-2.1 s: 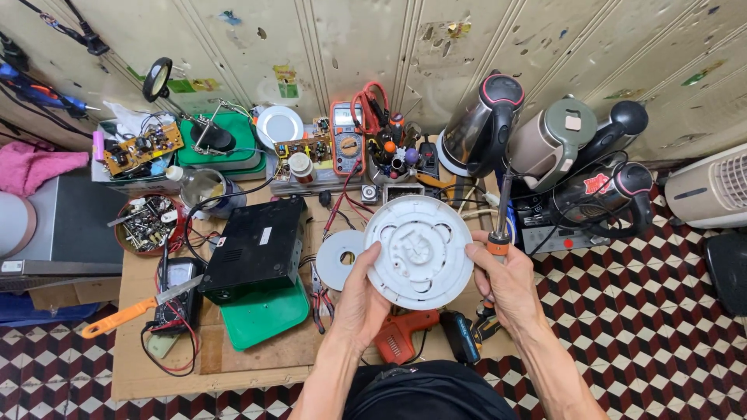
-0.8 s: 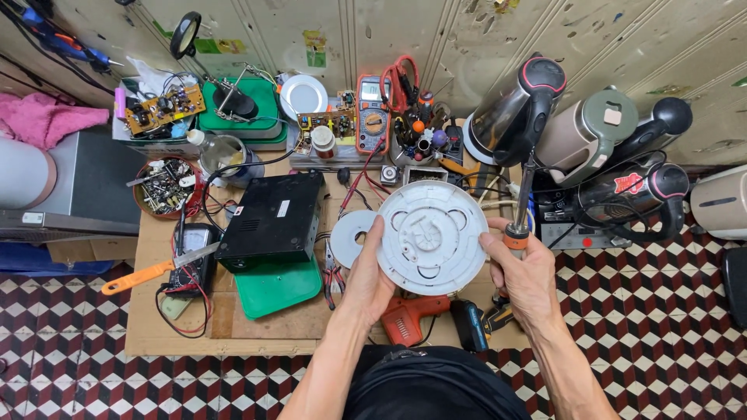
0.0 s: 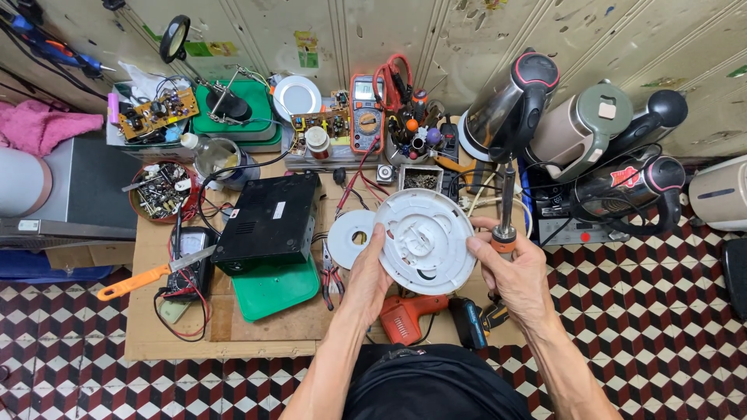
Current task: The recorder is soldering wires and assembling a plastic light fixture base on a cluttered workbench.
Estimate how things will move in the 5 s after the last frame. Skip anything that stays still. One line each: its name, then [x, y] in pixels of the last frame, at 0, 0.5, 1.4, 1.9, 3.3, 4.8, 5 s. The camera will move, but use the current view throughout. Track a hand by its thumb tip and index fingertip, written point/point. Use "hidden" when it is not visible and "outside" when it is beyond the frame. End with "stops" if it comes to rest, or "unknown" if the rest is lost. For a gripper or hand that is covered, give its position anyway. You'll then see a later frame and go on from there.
left hand: [377, 228]/[400, 227] [376, 230]/[397, 229] [377, 232]/[406, 235] [396, 237]/[414, 238] [371, 232]/[393, 227] [368, 232]/[388, 223] [366, 227]/[390, 217]
right hand: [470, 244]/[470, 225] [478, 236]/[476, 219] [478, 230]/[476, 223] [473, 236]/[469, 234] [483, 228]/[477, 218] [475, 239]/[468, 225] [477, 233]/[469, 224]

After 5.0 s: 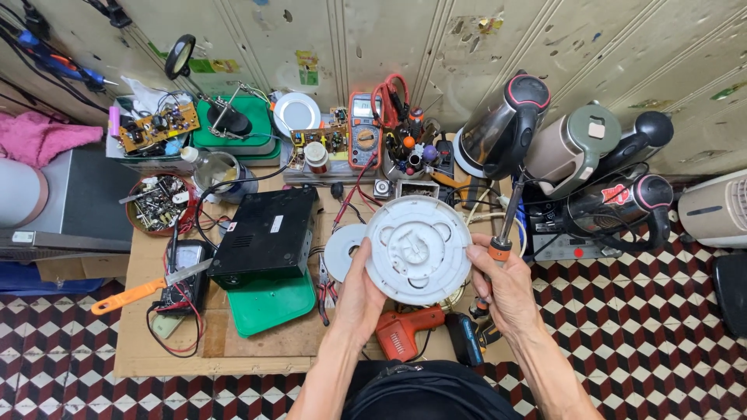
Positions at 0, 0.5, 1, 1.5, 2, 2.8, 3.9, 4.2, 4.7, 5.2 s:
round white molded plastic base: [418, 250] [410, 252] [404, 252] [404, 253] [404, 249] [397, 237] [401, 239] stops
soldering iron with orange and gray handle: [500, 249] [486, 238] [471, 254] [477, 250] [480, 260] [465, 271] [463, 270] [463, 270] [462, 271] [468, 268]
left hand: [364, 241]/[387, 231] [390, 241]/[392, 234] [382, 239]/[385, 227] [382, 240]/[384, 228] [380, 241]/[381, 225] [383, 246]/[379, 220] [387, 248]/[383, 221] [387, 248]/[383, 222] [388, 248]/[386, 223] [386, 241]/[387, 220]
right hand: [473, 249]/[465, 239] [460, 245]/[458, 234] [463, 263]/[460, 241] [470, 260]/[473, 246] [470, 264]/[480, 256] [461, 275]/[466, 269] stops

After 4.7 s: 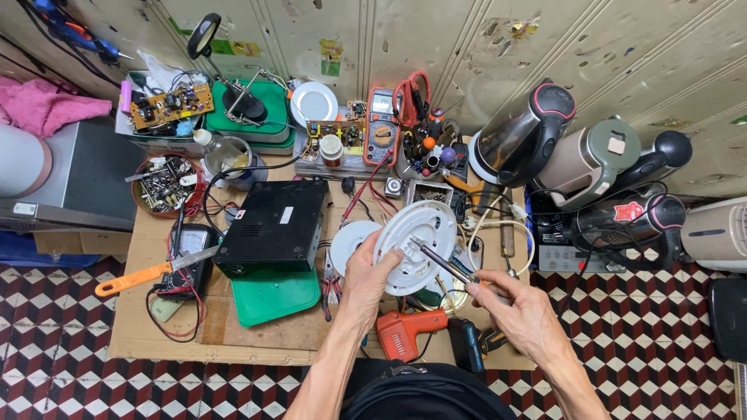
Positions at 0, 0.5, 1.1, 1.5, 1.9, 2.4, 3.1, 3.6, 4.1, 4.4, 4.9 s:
left hand: [401, 255]/[399, 229] [400, 248]/[401, 226] [402, 252]/[406, 232] [405, 251]/[409, 231] [404, 252]/[409, 233] [402, 251]/[407, 234] [401, 254]/[411, 237] [402, 254]/[410, 237] [404, 251]/[409, 231] [402, 249]/[407, 231] [401, 254]/[412, 240]

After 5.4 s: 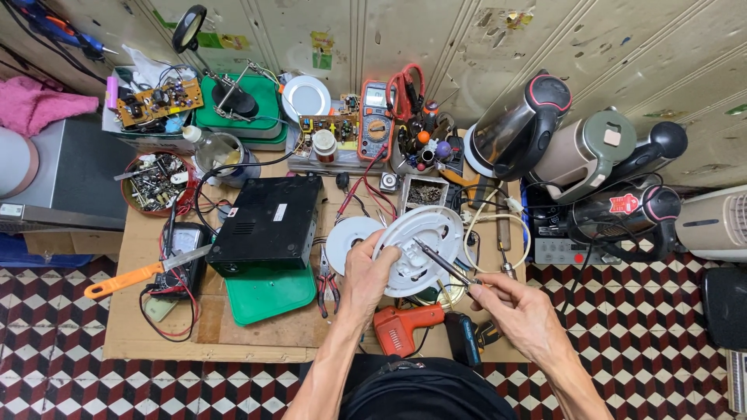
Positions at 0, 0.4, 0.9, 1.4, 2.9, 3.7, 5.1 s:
round white molded plastic base: [418, 251] [419, 248] [418, 250] [417, 250] [407, 259] [419, 264] [424, 271]
soldering iron with orange and gray handle: [474, 286] [472, 288] [470, 285] [466, 285] [479, 279] [482, 286] [489, 302]
left hand: [396, 251]/[407, 235] [398, 248]/[405, 232] [395, 249]/[406, 236] [393, 249]/[404, 236] [388, 242]/[386, 227] [394, 245]/[395, 232] [398, 245]/[405, 235]
right hand: [478, 292]/[475, 283] [473, 295]/[471, 284] [471, 293]/[469, 284] [468, 293]/[467, 283] [479, 275]/[472, 278] [488, 282]/[475, 281] [495, 290]/[482, 287]

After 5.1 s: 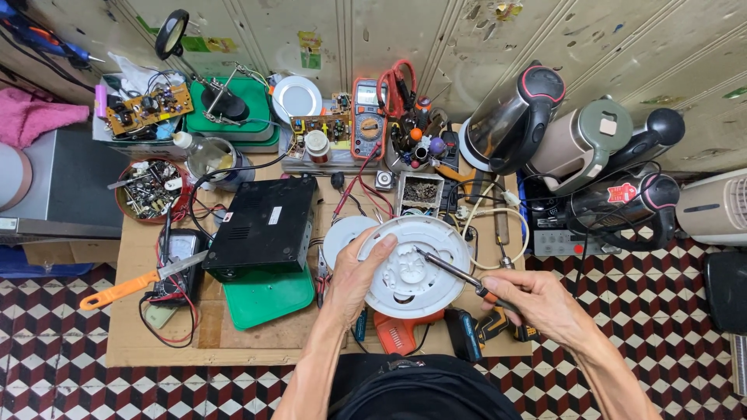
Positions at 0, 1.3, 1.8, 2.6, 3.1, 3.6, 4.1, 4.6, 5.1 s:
round white molded plastic base: [414, 266] [418, 269] [416, 267] [407, 253] [426, 223] [429, 217] stops
white plastic disc with center hole: [347, 239] [347, 239] [347, 239] [347, 239] [347, 239] [347, 239] [343, 239] [362, 242] [410, 272]
soldering iron with orange and gray handle: [487, 293] [491, 295] [490, 295] [499, 295] [511, 293] [467, 299] [449, 298] [461, 271] [475, 265]
left hand: [391, 240]/[399, 230] [398, 243]/[404, 236] [400, 242]/[404, 233] [369, 226]/[379, 224] [391, 215]/[396, 215] [344, 270]/[340, 259] [343, 284]/[348, 248] [381, 299]/[366, 258] [383, 328]/[392, 278]
right hand: [491, 281]/[479, 278] [496, 281]/[482, 283] [495, 282]/[479, 282] [504, 279]/[484, 287] [529, 282]/[507, 300] [478, 284]/[462, 307] [457, 279]/[446, 309] [475, 257]/[454, 276] [483, 256]/[458, 266]

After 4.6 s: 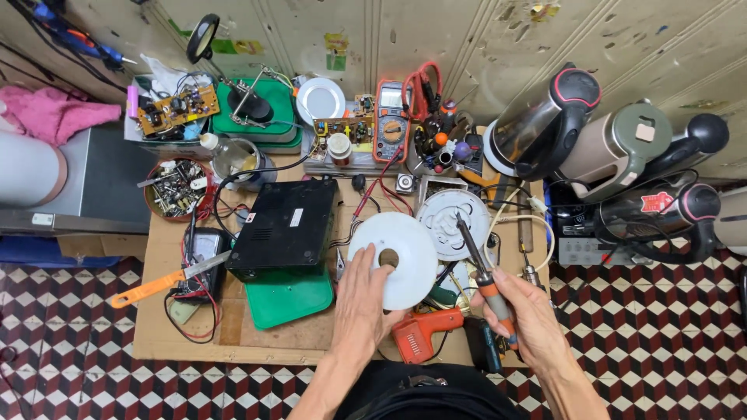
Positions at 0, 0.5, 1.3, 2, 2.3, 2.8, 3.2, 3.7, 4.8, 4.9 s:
white plastic disc with center hole: [391, 259] [441, 297] [449, 325] [465, 363] [422, 348] [374, 275] [364, 270] [366, 268] stops
soldering iron with orange and gray handle: [487, 286] [503, 281] [499, 280] [495, 287] [496, 284] [478, 306] [467, 310] [463, 311] [467, 317] [467, 317]
left hand: [403, 310]/[389, 268] [405, 342]/[417, 292] [418, 367]/[432, 309] [412, 350]/[447, 331] [392, 348]/[403, 314] [384, 281]/[375, 248] [377, 279]/[369, 246] [382, 279]/[373, 249] stops
right hand: [502, 272]/[480, 290] [512, 272]/[484, 280] [480, 292]/[478, 285] [482, 306]/[478, 297] [492, 293]/[475, 288] [490, 306]/[472, 291] [467, 316]/[456, 297] [454, 320]/[461, 294] [456, 325]/[466, 299] [457, 324]/[466, 299]

